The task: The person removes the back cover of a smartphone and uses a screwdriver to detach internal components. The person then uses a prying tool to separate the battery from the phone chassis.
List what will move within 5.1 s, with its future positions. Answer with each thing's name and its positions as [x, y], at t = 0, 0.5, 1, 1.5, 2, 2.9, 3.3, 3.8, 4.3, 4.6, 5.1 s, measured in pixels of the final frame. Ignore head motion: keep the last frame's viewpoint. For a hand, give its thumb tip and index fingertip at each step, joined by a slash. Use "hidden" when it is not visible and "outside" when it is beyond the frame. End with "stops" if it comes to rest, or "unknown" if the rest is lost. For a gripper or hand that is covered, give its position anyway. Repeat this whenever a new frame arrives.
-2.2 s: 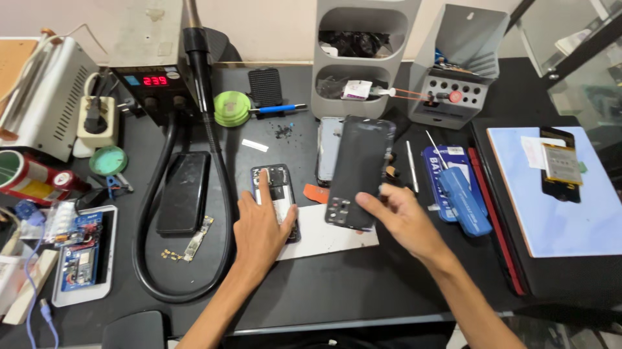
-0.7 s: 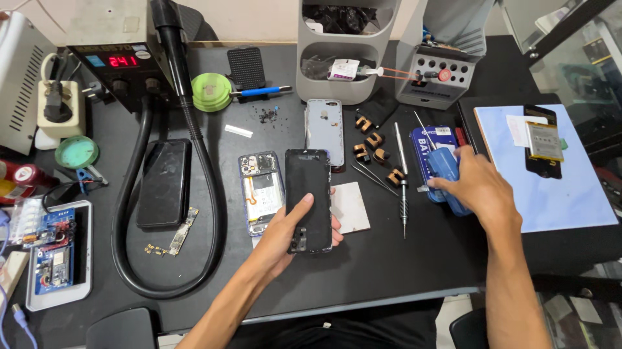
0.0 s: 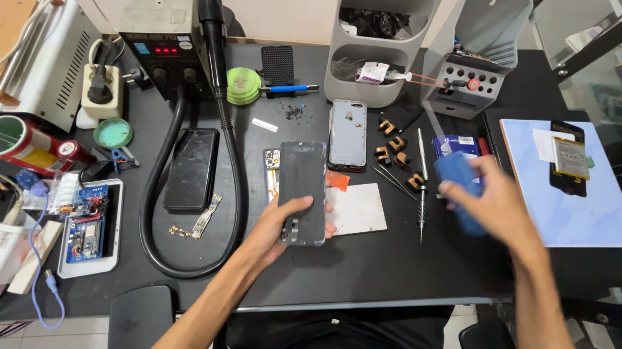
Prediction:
black phone back cover: [302, 193] [297, 222] [293, 230] [288, 229] [287, 229] [281, 229] [278, 225] [275, 224] [276, 214] [285, 198] [294, 206]
blue electric glue remover tool: [462, 192] [387, 246] [384, 248] [381, 249] [383, 250] [376, 255] [376, 255] [379, 252] [386, 245] [388, 240] [381, 247]
left hand: [309, 198]/[325, 185] [306, 229]/[315, 225] [303, 231]/[308, 233] [299, 229]/[302, 233] [297, 229]/[300, 233] [291, 228]/[293, 227] [288, 223]/[292, 221] [281, 220]/[286, 215] [269, 211]/[281, 194] [291, 219]/[289, 185] [300, 228]/[297, 192]
right hand: [444, 189]/[462, 172] [374, 258]/[381, 226] [371, 261]/[376, 227] [369, 263]/[373, 230] [370, 264]/[373, 231] [366, 271]/[368, 234] [362, 271]/[366, 235] [366, 266]/[368, 231] [371, 257]/[379, 225] [374, 252]/[381, 219] [370, 263]/[373, 229]

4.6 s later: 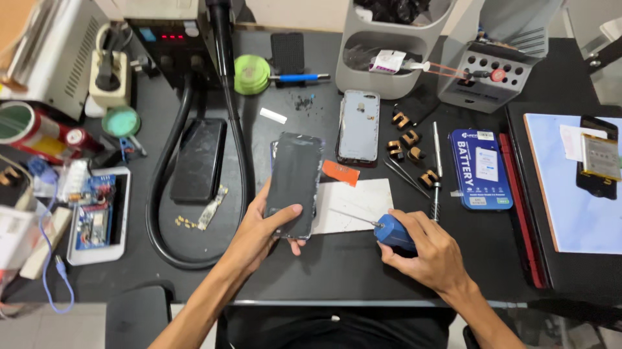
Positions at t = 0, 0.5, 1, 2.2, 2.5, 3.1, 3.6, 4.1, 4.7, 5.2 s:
black phone back cover: [294, 186] [302, 194] [300, 192] [292, 186] [290, 184] [287, 182] [277, 172] [270, 192] stops
blue electric glue remover tool: [398, 235] [390, 242] [390, 244] [384, 248] [383, 249] [381, 253] [387, 247] [399, 238] [394, 241] [388, 242]
left hand: [299, 208]/[298, 173] [308, 217]/[306, 181] [306, 215]/[305, 180] [299, 208]/[296, 179] [297, 206]/[294, 177] [296, 204]/[292, 175] [284, 201]/[274, 166] [288, 206]/[291, 185] [291, 206]/[289, 169] [289, 203]/[286, 166]
right hand: [382, 245]/[392, 212] [377, 255]/[382, 221] [377, 258]/[383, 223] [371, 262]/[377, 227] [369, 265]/[374, 230] [367, 268]/[372, 232] [372, 258]/[380, 224] [383, 248]/[392, 215] [380, 251]/[388, 219] [375, 253]/[383, 221]

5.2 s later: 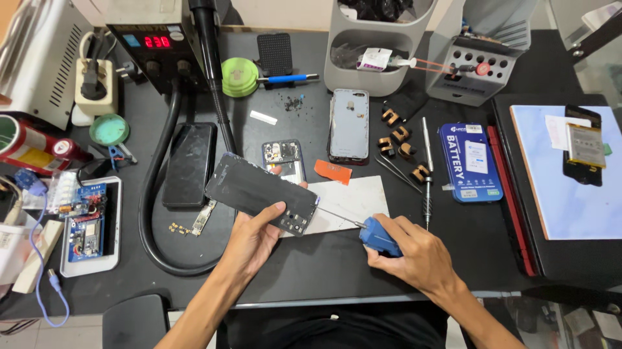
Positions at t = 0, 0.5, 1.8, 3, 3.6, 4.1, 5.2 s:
black phone back cover: [261, 194] [261, 193] [258, 194] [257, 192] [253, 191] [253, 191] [333, 285]
blue electric glue remover tool: [383, 238] [387, 236] [377, 242] [376, 241] [374, 247] [374, 249] [377, 263]
left hand: [283, 205]/[278, 168] [282, 203]/[277, 167] [279, 202]/[273, 167] [278, 200]/[272, 166] [274, 199]/[268, 166] [274, 200]/[269, 167] [336, 270]/[347, 275]
right hand: [370, 250]/[377, 217] [373, 246]/[381, 215] [364, 254]/[370, 221] [364, 254]/[371, 221] [363, 261]/[367, 226] [363, 265]/[367, 229] [363, 267]/[351, 243]

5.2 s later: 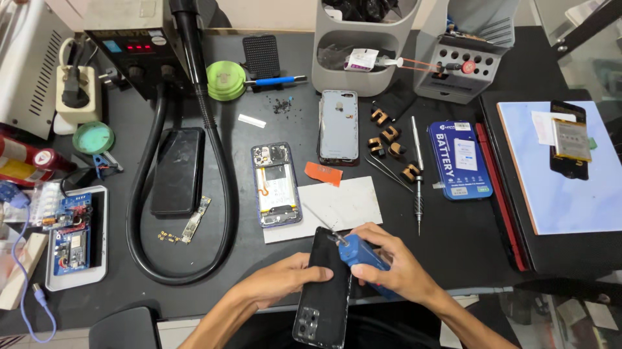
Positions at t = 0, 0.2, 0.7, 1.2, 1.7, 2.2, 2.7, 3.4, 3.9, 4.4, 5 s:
black phone back cover: [326, 288] [314, 295] [317, 197] [282, 216] [288, 224] stops
blue electric glue remover tool: [369, 265] [371, 268] [359, 274] [382, 245] [380, 236] [384, 232] [381, 238] [384, 232] stops
left hand: [328, 273]/[340, 277] [324, 287]/[331, 290] [291, 221]/[285, 184] [287, 213]/[279, 180] [293, 225]/[280, 184] [292, 227]/[282, 185] [291, 227]/[279, 186] [288, 222]/[277, 183] stops
right hand: [355, 269]/[343, 245] [362, 274]/[342, 252] [352, 275]/[330, 249] [366, 258]/[365, 222] [367, 248]/[370, 215] [371, 244]/[375, 210] [370, 252]/[372, 216] [370, 242]/[375, 208] stops

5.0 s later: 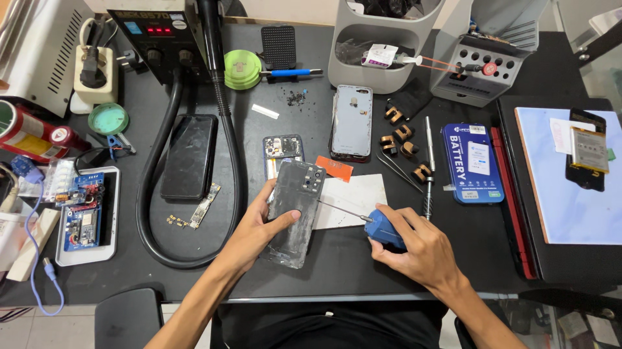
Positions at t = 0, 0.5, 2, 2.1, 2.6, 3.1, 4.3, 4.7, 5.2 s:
black phone back cover: [294, 214] [294, 216] [291, 211] [291, 211] [308, 226] [345, 262] [337, 267] [342, 277] [363, 290]
blue electric glue remover tool: [387, 231] [384, 234] [383, 236] [383, 237] [386, 258] [384, 262] [375, 260] [374, 268] [387, 275]
left hand: [298, 214]/[288, 177] [298, 216]/[285, 176] [296, 212]/[291, 179] [296, 211]/[292, 179] [306, 234]/[300, 193] [331, 251]/[338, 217] [321, 218]/[323, 218] [298, 225]/[297, 225] [301, 278]/[291, 270]
right hand: [374, 242]/[380, 207] [370, 246]/[375, 211] [370, 250]/[375, 215] [370, 251]/[374, 215] [375, 262]/[358, 235] [381, 259]/[354, 245] [365, 259]/[340, 247] [359, 285]/[339, 260] [378, 308]/[361, 283]

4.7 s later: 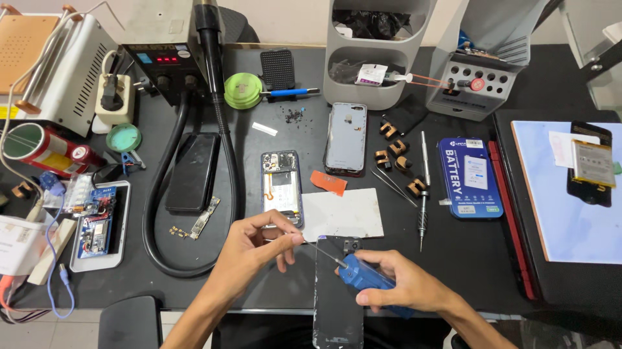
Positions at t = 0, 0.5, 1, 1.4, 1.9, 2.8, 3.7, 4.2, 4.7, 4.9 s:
black phone back cover: [339, 293] [361, 308] [387, 297] [401, 302] [423, 290] [361, 244] [354, 233] stops
blue electric glue remover tool: [375, 285] [388, 293] [413, 284] [428, 290] [453, 273] [397, 245] [298, 274] [292, 294] [288, 301] [291, 304]
thin silver razor blade: [264, 129] [264, 129] [264, 129] [264, 129] [264, 129] [264, 129] [264, 129] [272, 130] [297, 123] [341, 165]
left hand: [297, 239]/[297, 239] [298, 292]/[290, 284] [315, 294]/[307, 286] [326, 306]/[317, 297] [294, 309]/[286, 301] [313, 232]/[311, 200] [289, 244]/[304, 241] [302, 265]/[310, 280] [298, 267]/[308, 280] [303, 269]/[314, 277]
right hand: [358, 302]/[341, 276] [377, 327]/[363, 300] [408, 317]/[383, 284] [427, 323]/[396, 286] [447, 306]/[417, 269] [378, 260]/[371, 232] [310, 217]/[306, 220] [283, 131]/[285, 122] [314, 132]/[314, 127] [360, 175]/[361, 170]

